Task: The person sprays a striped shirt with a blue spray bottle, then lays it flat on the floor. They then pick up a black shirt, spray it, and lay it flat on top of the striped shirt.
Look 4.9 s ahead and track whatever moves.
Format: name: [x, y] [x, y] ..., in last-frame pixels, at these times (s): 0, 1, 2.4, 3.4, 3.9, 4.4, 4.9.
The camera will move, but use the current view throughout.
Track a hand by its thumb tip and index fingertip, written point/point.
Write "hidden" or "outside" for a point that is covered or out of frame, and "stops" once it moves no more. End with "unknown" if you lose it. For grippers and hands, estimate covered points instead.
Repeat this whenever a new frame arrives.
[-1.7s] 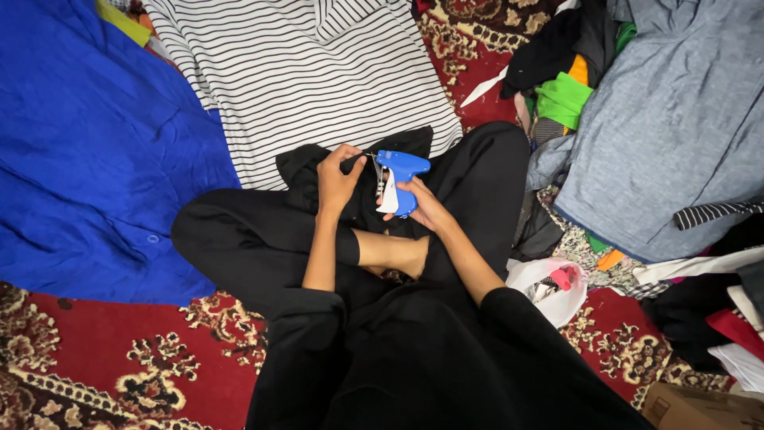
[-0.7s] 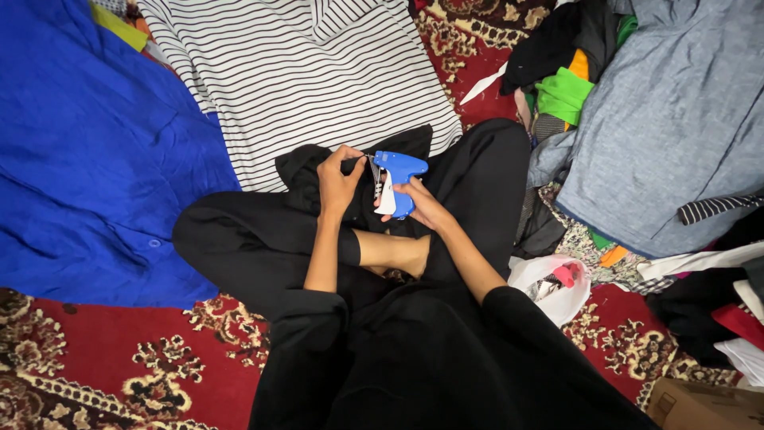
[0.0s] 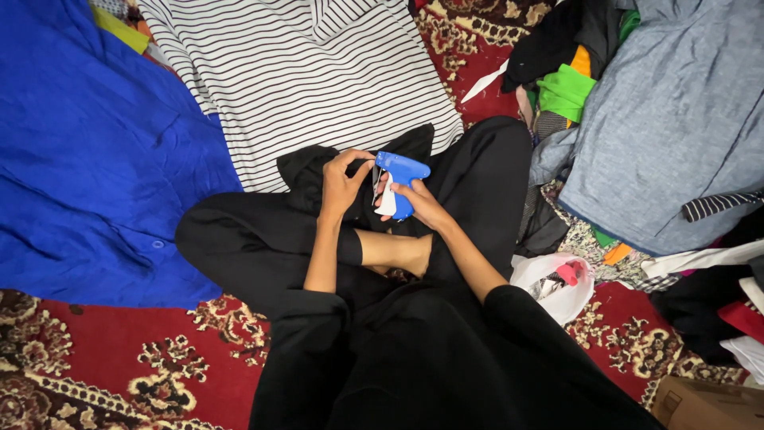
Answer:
black and white striped hang tag: [376, 186] [381, 183] [368, 169] [369, 171] [366, 188] [363, 200] [364, 206]
left hand: [372, 162]/[375, 159] [378, 166]/[382, 159] [361, 157]/[363, 149] [385, 161]/[382, 159] [375, 154]/[371, 158] [374, 155]/[363, 157] [352, 148]/[346, 154]
right hand: [374, 177]/[386, 180] [380, 183]/[385, 191] [389, 183]/[382, 180] [392, 174]/[384, 171] [386, 179]/[381, 176] stops

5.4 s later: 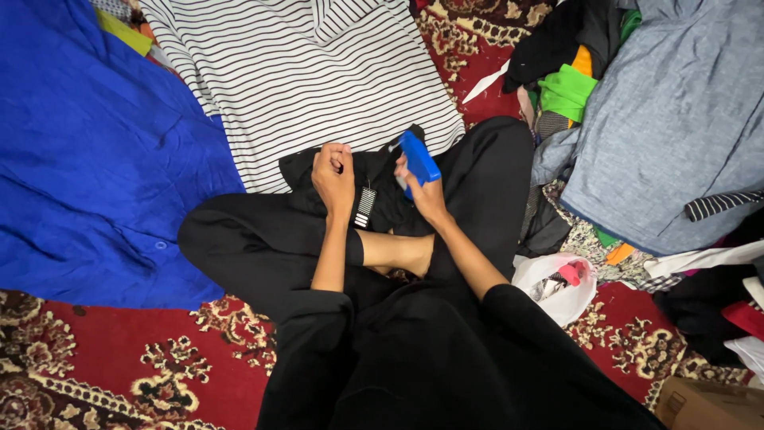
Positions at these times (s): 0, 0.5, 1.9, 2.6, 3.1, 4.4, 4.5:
blue and white tagging gun: [415, 160] [428, 102] [479, 72] stops
black and white striped hang tag: [364, 208] [364, 207] [361, 205] [366, 194] [359, 165] [369, 163] [363, 151]
left hand: [346, 150]/[344, 154] [345, 149]/[342, 153] [309, 180]/[284, 143] [292, 164]/[286, 171] [265, 161]/[271, 158] [274, 160]/[272, 175] [271, 159]/[271, 161]
right hand: [402, 167]/[398, 161] [426, 121]/[437, 101] [411, 151]/[409, 134] [441, 128]/[436, 118] [451, 124]/[440, 116] [451, 123]/[447, 108] [444, 127]/[443, 112]

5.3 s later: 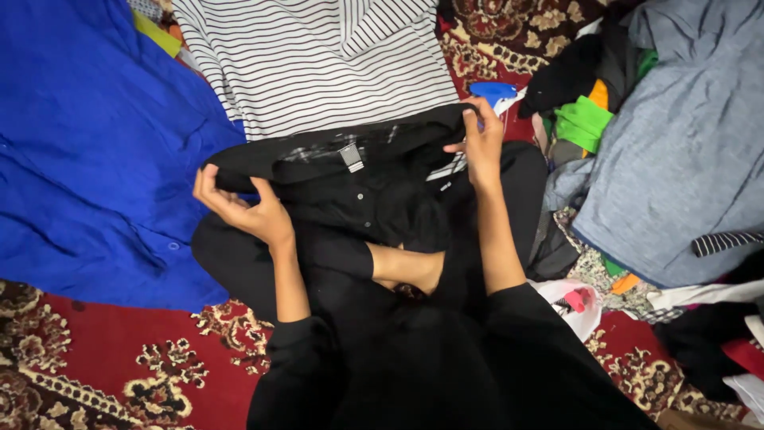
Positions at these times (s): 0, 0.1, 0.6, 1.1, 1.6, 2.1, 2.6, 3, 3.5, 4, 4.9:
black buttoned shirt: [370, 188] [360, 183] [321, 115] [312, 11] outside [319, 17] [325, 31] [325, 29] [328, 33] [332, 47] [330, 54]
black and white striped hang tag: [351, 158] [337, 146] [309, 76] outside outside outside outside stops
left hand: [249, 174]/[211, 171] [231, 167]/[189, 163] [204, 74]/[127, 73] outside outside outside outside [287, 21]/outside [333, 112]/[310, 92] [326, 157]/[303, 144] [316, 154]/[299, 145]
right hand: [470, 110]/[462, 105] [464, 102]/[456, 96] [448, 3]/outside outside outside outside outside outside [366, 79]/[367, 37] [387, 135]/[383, 103] [423, 155]/[423, 161]

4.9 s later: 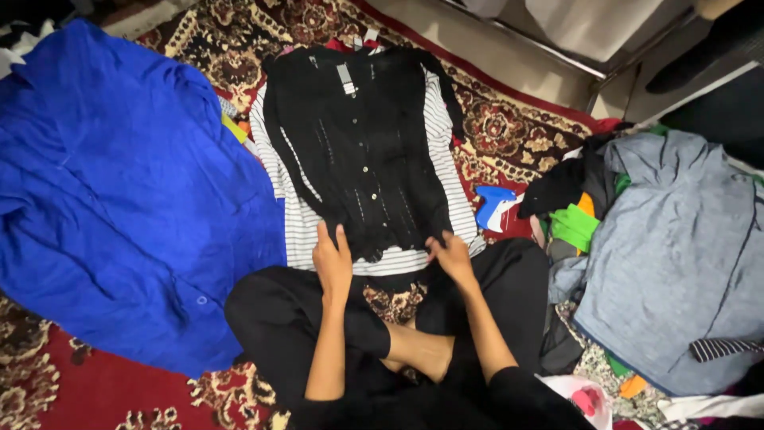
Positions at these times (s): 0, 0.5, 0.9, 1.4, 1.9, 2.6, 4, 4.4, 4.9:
black buttoned shirt: [361, 153] [365, 155] [364, 158] [363, 159] [366, 160] [367, 162] [377, 165] [376, 164] [378, 170]
left hand: [339, 228]/[324, 220] [348, 237]/[332, 222] [326, 231]/[330, 221] [328, 248]/[315, 242] [361, 244]/[351, 249] [389, 247]/[383, 237] [364, 247]/[353, 225] [377, 267]/[357, 228] [360, 252]/[361, 249]
right hand: [429, 240]/[429, 245] [434, 221]/[441, 215] [447, 216]/[456, 210] [445, 229]/[453, 222] [453, 215]/[454, 213] [399, 284]/[395, 265] [429, 262]/[437, 235] [426, 267]/[433, 240] [425, 267]/[423, 261]

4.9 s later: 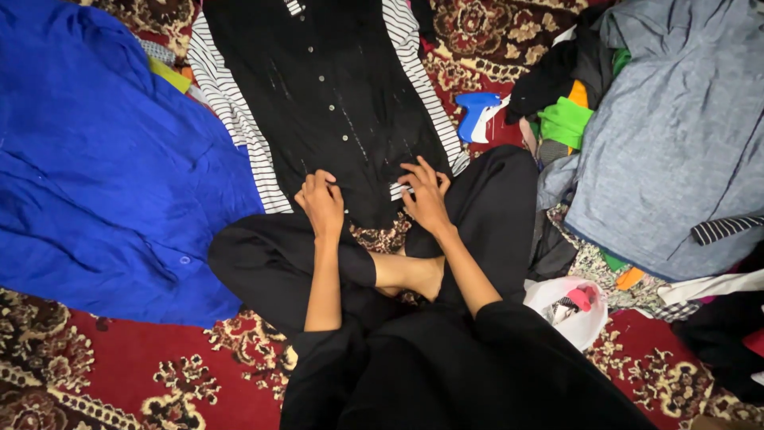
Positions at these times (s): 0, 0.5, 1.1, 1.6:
left hand: [333, 188]/[332, 184] [340, 204]/[329, 190] [337, 194]/[338, 201] [339, 192]/[338, 182]
right hand: [404, 193]/[401, 186] [404, 187]/[402, 188] [406, 188]/[405, 185] [369, 211]/[369, 204]

